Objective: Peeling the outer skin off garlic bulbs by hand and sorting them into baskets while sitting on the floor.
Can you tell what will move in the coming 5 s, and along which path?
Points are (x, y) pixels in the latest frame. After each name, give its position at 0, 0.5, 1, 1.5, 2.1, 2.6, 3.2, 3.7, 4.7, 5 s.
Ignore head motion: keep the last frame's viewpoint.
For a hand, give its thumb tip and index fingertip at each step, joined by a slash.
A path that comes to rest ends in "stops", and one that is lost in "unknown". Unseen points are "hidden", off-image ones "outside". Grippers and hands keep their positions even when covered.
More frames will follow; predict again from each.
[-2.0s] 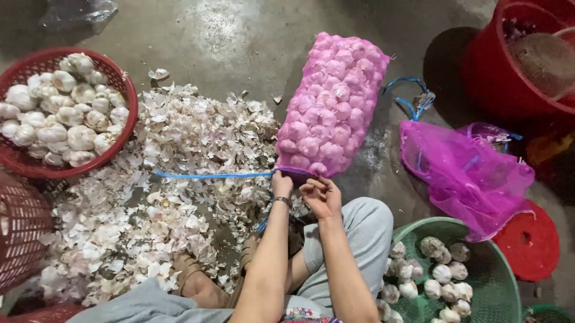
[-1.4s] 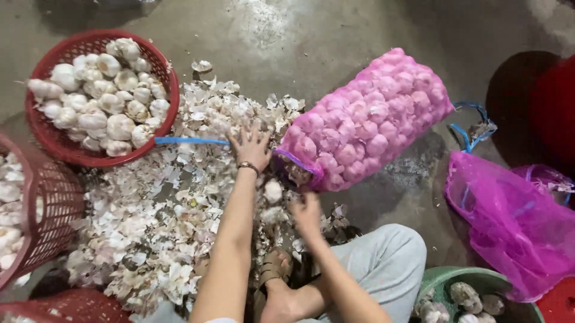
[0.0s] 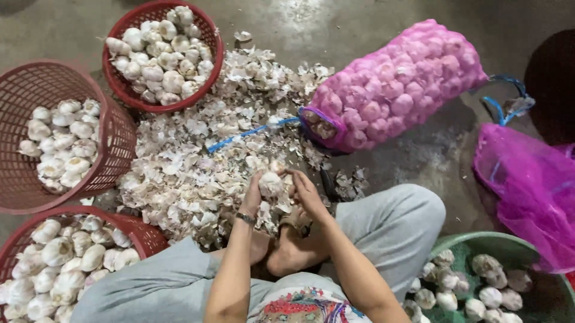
white garlic bulb: (270, 184) (276, 207) (82, 153) hidden hidden hidden hidden hidden hidden hidden
white garlic bulb: (278, 167) (278, 167) (278, 167) (280, 179) (277, 200) (264, 197) (265, 197) (235, 185) hidden hidden
left hand: (256, 172)/(265, 174) (281, 203)/(269, 183) (117, 160)/(143, 145) (287, 176)/(284, 174) (289, 206)/(279, 184) (251, 187)/(265, 193) (256, 185)/(265, 183) (231, 177)/(231, 182) (247, 196)/(244, 186) (265, 207)/(252, 186)
right hand: (295, 174)/(287, 170) (277, 187)/(274, 190) (279, 191)/(285, 190) (299, 182)/(300, 182) (278, 180)/(274, 184) (274, 190)/(272, 189) (274, 201)/(271, 188) (284, 194)/(278, 187) (261, 175)/(269, 170) (266, 177)/(258, 188)

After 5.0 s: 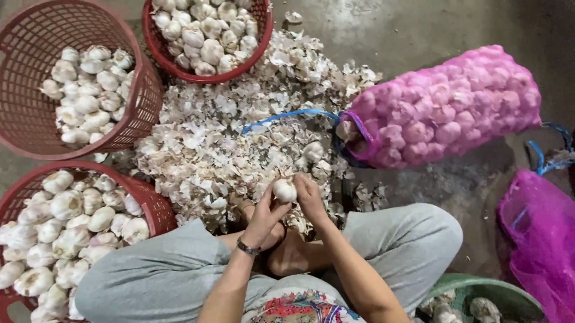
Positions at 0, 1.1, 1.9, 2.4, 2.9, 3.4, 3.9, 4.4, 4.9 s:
white garlic bulb: (285, 190) (287, 201) (209, 144) hidden hidden hidden hidden hidden hidden
white garlic bulb: (321, 169) (321, 169) (321, 169) (301, 187) (296, 189) (243, 54) hidden hidden hidden
white garlic bulb: (314, 151) (314, 151) (314, 151) (314, 151) (314, 151) (314, 151) (316, 163) (308, 181) (314, 194)
left hand: (290, 204)/(279, 179) (275, 188)/(290, 180) (190, 147)/(206, 145) (281, 192)/(281, 183) (300, 199)/(294, 174) (246, 88)/(237, 75) (318, 159)/(314, 154) (292, 167)/(303, 172) (296, 172)/(305, 172)
right hand: (296, 174)/(285, 182) (295, 188)/(286, 194) (291, 196)/(297, 194) (298, 176)/(303, 174) (298, 169)/(291, 178) (300, 180)/(304, 169) (324, 178)/(326, 172) (315, 184)/(309, 177) (310, 174)/(301, 183)

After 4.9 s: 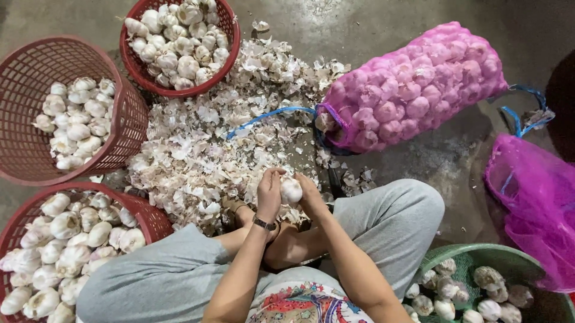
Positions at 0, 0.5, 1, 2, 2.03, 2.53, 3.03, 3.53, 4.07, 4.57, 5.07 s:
white garlic bulb: (290, 190) (279, 189) (279, 185) (277, 190) (277, 190) (274, 206) (285, 199) (281, 196) (125, 138) (38, 116) (38, 116)
white garlic bulb: (324, 122) (324, 122) (324, 122) (324, 122) (324, 122) (324, 122) (324, 122) (324, 122) (324, 122) (299, 144) (270, 167)
left hand: (276, 173)/(285, 173) (295, 197)/(281, 170) (287, 201)/(279, 171) (277, 186)/(283, 182) (275, 186)/(281, 182) (262, 179)/(271, 178) (275, 185)/(284, 187) (271, 177)/(286, 184) (127, 158)/(139, 136) (259, 191)/(260, 182) (277, 185)/(265, 175)
right hand: (290, 173)/(283, 184) (298, 172)/(296, 192) (291, 176)/(284, 177) (287, 178)/(282, 181) (286, 179)/(281, 181) (271, 196)/(266, 192) (291, 180)/(288, 197) (288, 177)/(279, 191) (302, 166)/(306, 154) (307, 166)/(312, 144) (270, 162)/(273, 170)

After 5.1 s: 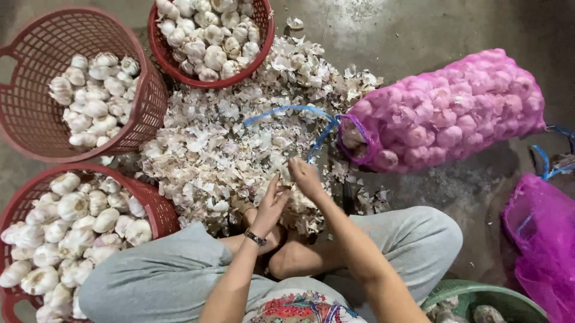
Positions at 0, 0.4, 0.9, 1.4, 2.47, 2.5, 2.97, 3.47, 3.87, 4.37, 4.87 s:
white garlic bulb: (290, 171) (277, 187) (287, 202) (293, 196) (288, 173) (289, 173) (159, 73) hidden hidden hidden hidden
white garlic bulb: hidden hidden hidden hidden hidden hidden hidden (337, 136) (295, 164) (289, 187) (286, 194)
white garlic bulb: hidden hidden hidden hidden hidden hidden hidden (330, 160) (311, 184) (307, 198) (291, 210)
left hand: (293, 190)/(281, 176) (287, 189)/(279, 181) (293, 197)/(292, 208) (285, 184)/(290, 187) (286, 177)/(282, 161) (286, 177)/(281, 161) (179, 127)/(171, 100) (279, 189)/(281, 178) (276, 180)/(271, 168) (284, 188)/(286, 173) (291, 191)/(295, 190)
right hand: (286, 163)/(288, 170) (292, 176)/(294, 192) (289, 188)/(284, 197) (308, 173)/(301, 176) (297, 182)/(295, 188) (296, 183)/(293, 189) (332, 145)/(338, 135) (342, 133)/(342, 134) (306, 163)/(301, 163) (313, 180)/(301, 188) (293, 199)/(294, 213)

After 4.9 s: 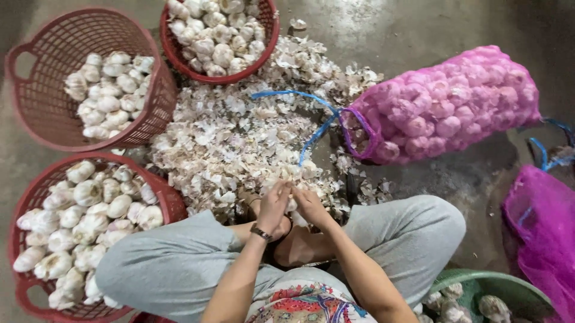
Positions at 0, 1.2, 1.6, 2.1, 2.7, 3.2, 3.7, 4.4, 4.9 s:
white garlic bulb: (291, 205) (306, 201) (291, 205) (288, 194) (291, 198) (299, 196) (189, 108) hidden hidden
left hand: (290, 184)/(295, 185) (305, 203)/(304, 191) (286, 188)/(286, 189) (280, 177)/(297, 205) (276, 176)/(287, 188) (302, 188)/(296, 183) (190, 124)/(188, 119) (257, 184)/(256, 171) (280, 186)/(281, 174)
right hand: (293, 194)/(294, 208) (325, 171)/(318, 171) (292, 192)/(287, 190) (295, 186)/(296, 185) (302, 181)/(302, 192) (303, 178)/(299, 188) (298, 180)/(307, 184) (361, 105)/(355, 117) (310, 152)/(316, 156)

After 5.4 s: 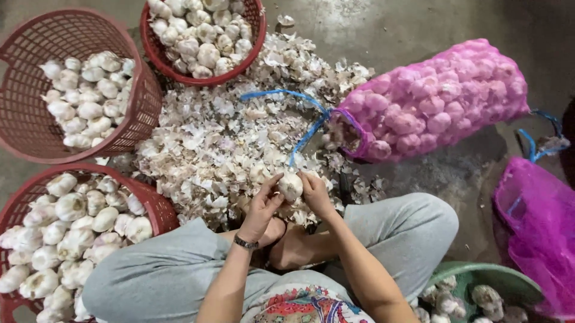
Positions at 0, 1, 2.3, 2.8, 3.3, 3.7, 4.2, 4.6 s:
white garlic bulb: (290, 186) (294, 198) (287, 199) (288, 198) (285, 205) (71, 111) hidden hidden
white garlic bulb: hidden (307, 181) (307, 181) (307, 181) (307, 181) (307, 181) (296, 185) (293, 185)
white garlic bulb: (260, 173) (260, 173) (260, 173) (260, 173) (260, 173) (260, 173) (261, 175) (272, 163)
left hand: (283, 196)/(280, 173) (302, 208)/(295, 182) (298, 213)/(288, 190) (291, 211)/(286, 188) (296, 212)/(286, 190) (148, 149)/(140, 143) (269, 182)/(268, 173) (274, 168)/(281, 171)
right hand: (301, 172)/(296, 183) (300, 185)/(298, 195) (300, 178)/(296, 191) (288, 189)/(289, 198) (291, 181)/(291, 197) (293, 187)/(296, 176) (293, 182)/(299, 174) (301, 170)/(291, 171)

